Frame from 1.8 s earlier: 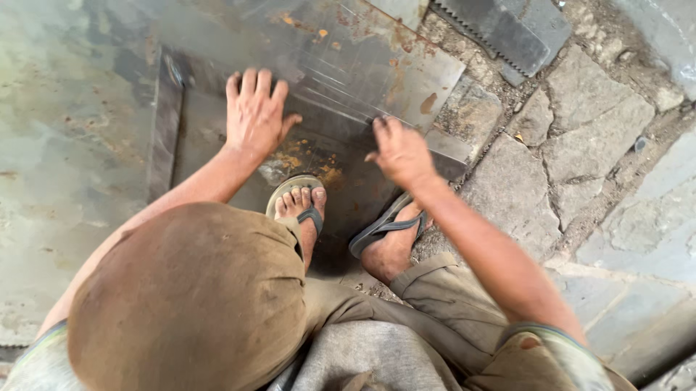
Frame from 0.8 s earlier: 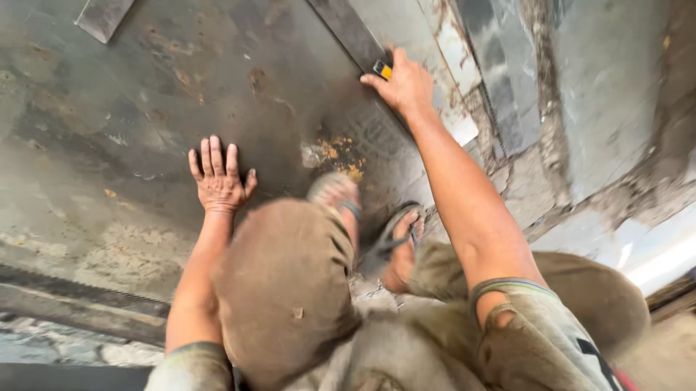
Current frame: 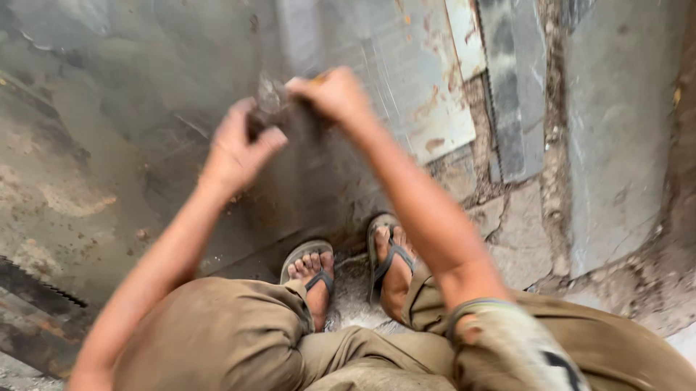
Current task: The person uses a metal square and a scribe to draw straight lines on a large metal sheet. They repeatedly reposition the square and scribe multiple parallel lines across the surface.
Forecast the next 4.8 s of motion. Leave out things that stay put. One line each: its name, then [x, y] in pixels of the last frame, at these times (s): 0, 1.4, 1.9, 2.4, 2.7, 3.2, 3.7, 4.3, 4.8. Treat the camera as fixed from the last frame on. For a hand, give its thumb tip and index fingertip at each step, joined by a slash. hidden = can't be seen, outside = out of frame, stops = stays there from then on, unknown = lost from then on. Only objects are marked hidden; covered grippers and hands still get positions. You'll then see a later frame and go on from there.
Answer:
L-shaped steel square: [302, 49] [229, 151] [228, 150] [222, 151] [219, 153] [221, 157] stops
small flat scribe with yellow band: [319, 79] [288, 120] [293, 119] [289, 215] [297, 205] [310, 189] [311, 142] [319, 154] [309, 143]
left hand: [275, 139]/[252, 109] [181, 195]/[168, 162] [179, 191]/[165, 162] [178, 192]/[165, 163] [179, 191]/[166, 161] [185, 197]/[172, 164] stops
right hand: [295, 86]/[314, 101] [304, 115]/[300, 111] [304, 125]/[302, 110] [292, 219]/[282, 206] [322, 208]/[301, 194] [319, 195]/[310, 180] [315, 149]/[316, 139] [324, 161]/[324, 151] [314, 149]/[313, 141]

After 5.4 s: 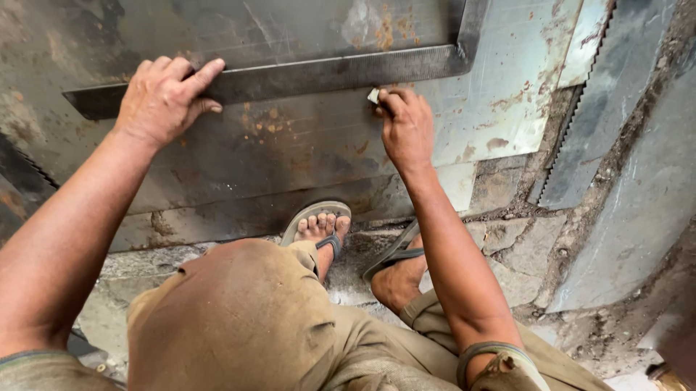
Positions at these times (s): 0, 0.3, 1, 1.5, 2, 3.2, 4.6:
L-shaped steel square: [274, 80] [275, 83] [290, 86] [298, 112] [300, 113] [297, 115] [294, 118]
small flat scribe with yellow band: [376, 97] [373, 99] [493, 35] [486, 61] hidden [415, 141] [404, 127]
left hand: [216, 112]/[218, 65] [215, 111]/[217, 66] [215, 118]/[216, 76] [226, 141]/[230, 98] [228, 140]/[233, 98] [231, 147]/[235, 107] [231, 145]/[235, 106]
right hand: [378, 110]/[379, 96] [380, 109]/[381, 98] [470, 47]/[484, 37] [469, 77]/[475, 68] [492, 77]/[501, 63] [416, 149]/[423, 136] [408, 141]/[409, 137]

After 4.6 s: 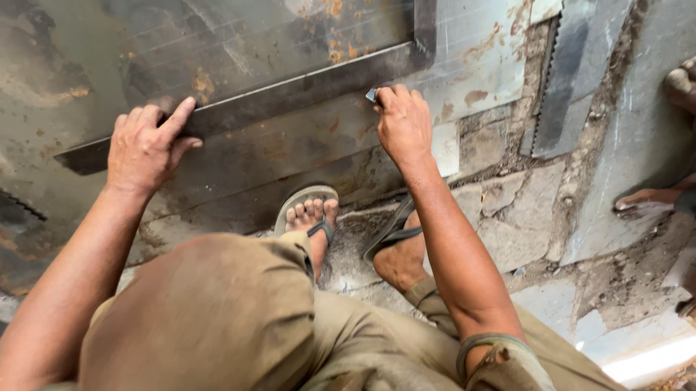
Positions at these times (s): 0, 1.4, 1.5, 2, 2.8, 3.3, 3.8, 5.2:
L-shaped steel square: [256, 105] [285, 49] [286, 55] [288, 53] [289, 59] [278, 64] [292, 58] [287, 51]
small flat scribe with yellow band: [373, 96] [415, 154] [406, 153] [408, 144] [411, 103] [378, 74] [412, 131] [357, 64]
left hand: [196, 145]/[190, 103] [307, 87]/[287, 78] [311, 90]/[300, 50] [313, 90]/[309, 41] [313, 90]/[312, 43] [309, 91]/[305, 42] [312, 90]/[311, 43] [314, 89]/[311, 41]
right hand: [379, 110]/[379, 105] [408, 159]/[427, 120] [408, 155]/[422, 117] [401, 142]/[418, 110] [414, 116]/[413, 103] [386, 84]/[389, 66] [403, 144]/[422, 116] [368, 81]/[363, 62]

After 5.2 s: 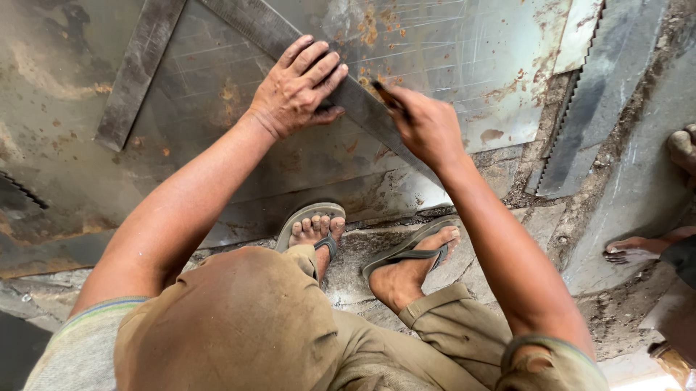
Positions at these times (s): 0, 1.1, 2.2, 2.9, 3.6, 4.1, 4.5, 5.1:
L-shaped steel square: [318, 72] [318, 90] [319, 88] [318, 88] [314, 85] [324, 88] [320, 136] [244, 191]
small flat scribe with yellow band: [385, 93] [412, 165] [415, 161] [407, 108] [367, 88] [441, 152] [375, 158] [287, 198]
left hand: [339, 110]/[344, 66] [332, 123]/[335, 81] [335, 123]/[341, 77] [333, 122]/[339, 78] [333, 119]/[336, 75] [338, 121]/[340, 72] [326, 157]/[315, 113] [210, 199]/[211, 184]
right hand: [393, 111]/[391, 92] [403, 180]/[424, 156] [405, 178]/[426, 153] [408, 121]/[412, 111] [382, 107]/[369, 84] [453, 170]/[440, 148] [367, 175]/[387, 144] [295, 199]/[295, 188]

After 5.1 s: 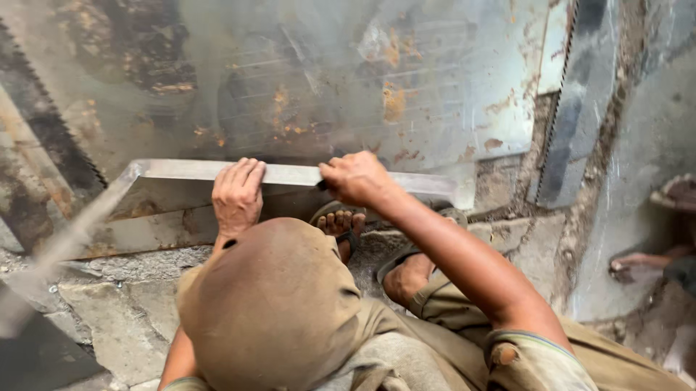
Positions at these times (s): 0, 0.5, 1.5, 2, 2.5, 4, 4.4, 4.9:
L-shaped steel square: [288, 174] [341, 139] [297, 67] outside outside outside [3, 34] outside
small flat scribe with yellow band: [323, 184] hidden hidden outside outside hidden hidden hidden
left hand: [259, 179]/[263, 163] [264, 139]/[259, 123] [31, 140]/outside [23, 137]/outside outside outside outside outside
right hand: [329, 185]/[330, 175] [363, 156]/[376, 134] [299, 91]/[323, 72] outside outside [31, 2]/[89, 8] outside outside

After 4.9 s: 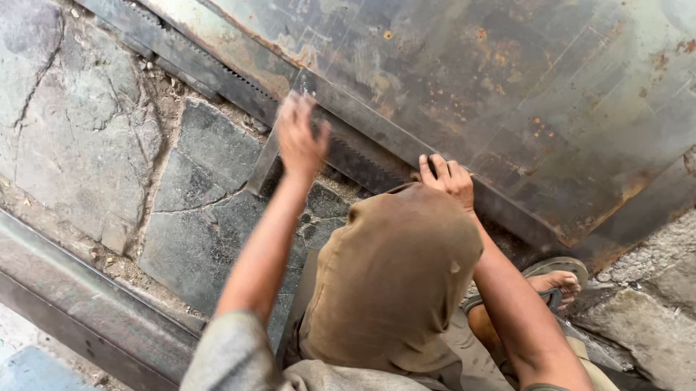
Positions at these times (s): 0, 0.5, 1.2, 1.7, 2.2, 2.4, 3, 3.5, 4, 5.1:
L-shaped steel square: [419, 152] [426, 155] [423, 155] [404, 147] [411, 152] [411, 150] [400, 146] [406, 145] [392, 145] [395, 138]
small flat scribe with yellow band: hidden [535, 236] [545, 244] [539, 242] [538, 242] [541, 241] [563, 225] [570, 217] [569, 216] hidden
left hand: [325, 117]/[301, 93] [313, 103]/[300, 65] [305, 101]/[294, 78] [289, 95]/[279, 72] [296, 91]/[298, 91] [296, 90]/[298, 94] [289, 96]/[285, 96] [297, 103]/[291, 71] [315, 108]/[289, 68] [333, 106]/[307, 77]
right hand: [421, 177]/[423, 159] [519, 236]/[547, 216] [531, 242]/[560, 219] [528, 246]/[554, 223] [528, 246]/[557, 226] [530, 244]/[559, 225] [537, 232]/[574, 230] [540, 231]/[588, 224] [541, 231]/[590, 220] [462, 207]/[491, 190]

